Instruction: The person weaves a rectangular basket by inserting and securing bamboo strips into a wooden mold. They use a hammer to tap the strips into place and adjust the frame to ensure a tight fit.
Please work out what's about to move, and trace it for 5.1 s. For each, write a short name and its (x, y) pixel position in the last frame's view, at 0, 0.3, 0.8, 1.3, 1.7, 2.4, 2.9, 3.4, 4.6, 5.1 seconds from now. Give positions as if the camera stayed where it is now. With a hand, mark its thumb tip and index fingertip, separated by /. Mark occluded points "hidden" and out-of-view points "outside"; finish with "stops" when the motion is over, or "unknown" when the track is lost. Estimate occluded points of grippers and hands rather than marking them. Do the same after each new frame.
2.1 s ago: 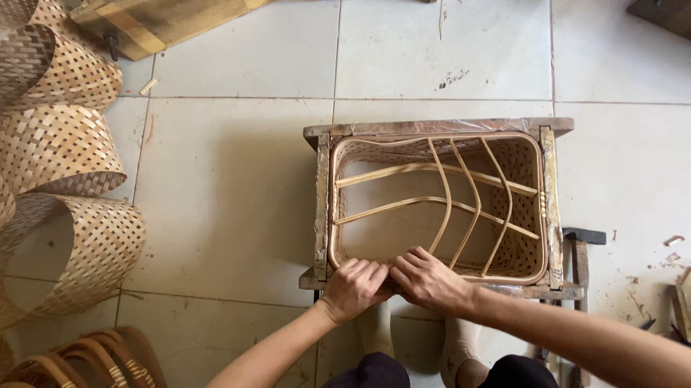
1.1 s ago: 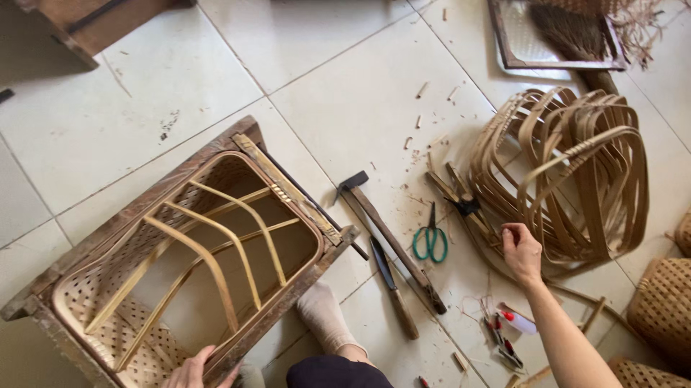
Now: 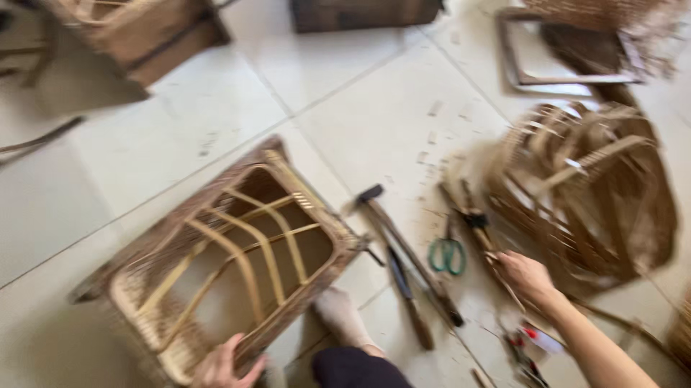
thin bamboo strip: (503, 278) (441, 238) (244, 260) (251, 261) (256, 262) (269, 255) (268, 256) (268, 258) (244, 260) (246, 261)
curved bamboo strip: (243, 262) (243, 262) (243, 262) (243, 262) (243, 262) (243, 262) (243, 262) (243, 262) (267, 251) (272, 248)
left hand: (260, 354)/(236, 334) (276, 351)/(250, 334) (282, 344)/(249, 332) (280, 347)/(251, 339) (273, 344)/(247, 333) (181, 232)/(177, 229) (188, 227)/(184, 226) (177, 236)/(172, 234) (192, 222)/(188, 219) (195, 220)/(186, 219)
right hand: (496, 266)/(499, 259) (407, 223)/(404, 201) (184, 206)/(195, 211) (193, 219)/(208, 224) (199, 228)/(208, 226) (223, 230)/(228, 226) (222, 232)/(225, 229) (216, 237)/(218, 230) (223, 218)/(236, 217) (224, 220)/(234, 221)

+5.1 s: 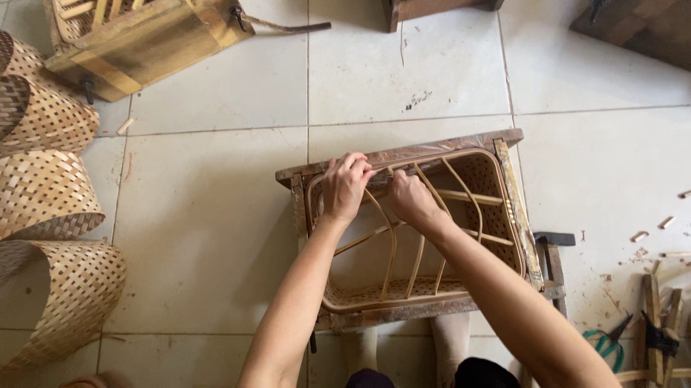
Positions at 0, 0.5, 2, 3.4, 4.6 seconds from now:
thin bamboo strip: (392, 232) (392, 230) (397, 246) (392, 238) (386, 240)
left hand: (372, 172)/(367, 168) (372, 170)/(367, 168) (348, 184)/(349, 175) (346, 173)/(346, 169) (378, 337)/(363, 310)
right hand: (391, 184)/(397, 189) (386, 186)/(391, 187) (361, 192)/(367, 191) (358, 183)/(365, 186) (393, 328)/(383, 298)

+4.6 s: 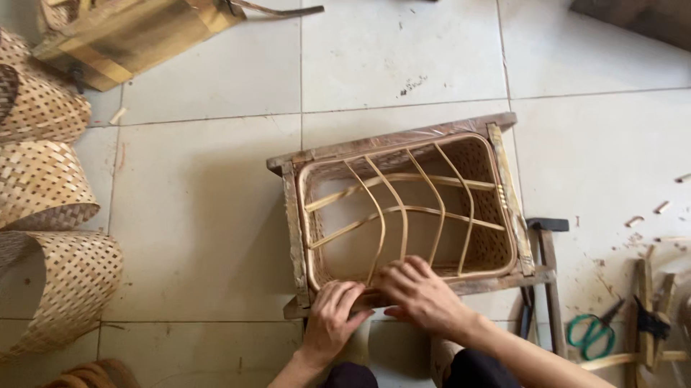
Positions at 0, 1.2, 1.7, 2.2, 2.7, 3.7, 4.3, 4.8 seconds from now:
hammer with wooden handle: hidden (567, 273) (426, 314) (398, 307) (377, 242) (495, 169) (555, 236) (534, 313)
left hand: (373, 312)/(359, 285) (353, 282)/(356, 263) (351, 279)/(354, 262) (311, 246)/(300, 227) (317, 249)/(298, 226) (342, 157)/(353, 158) (334, 153)/(335, 155) (371, 301)/(386, 276)
right hand: (388, 303)/(378, 274) (548, 267)/(550, 254) (428, 316)/(404, 284) (391, 307)/(357, 279) (349, 233)/(327, 207) (484, 166)/(483, 125) (536, 239)/(545, 206) (527, 324)/(534, 300)

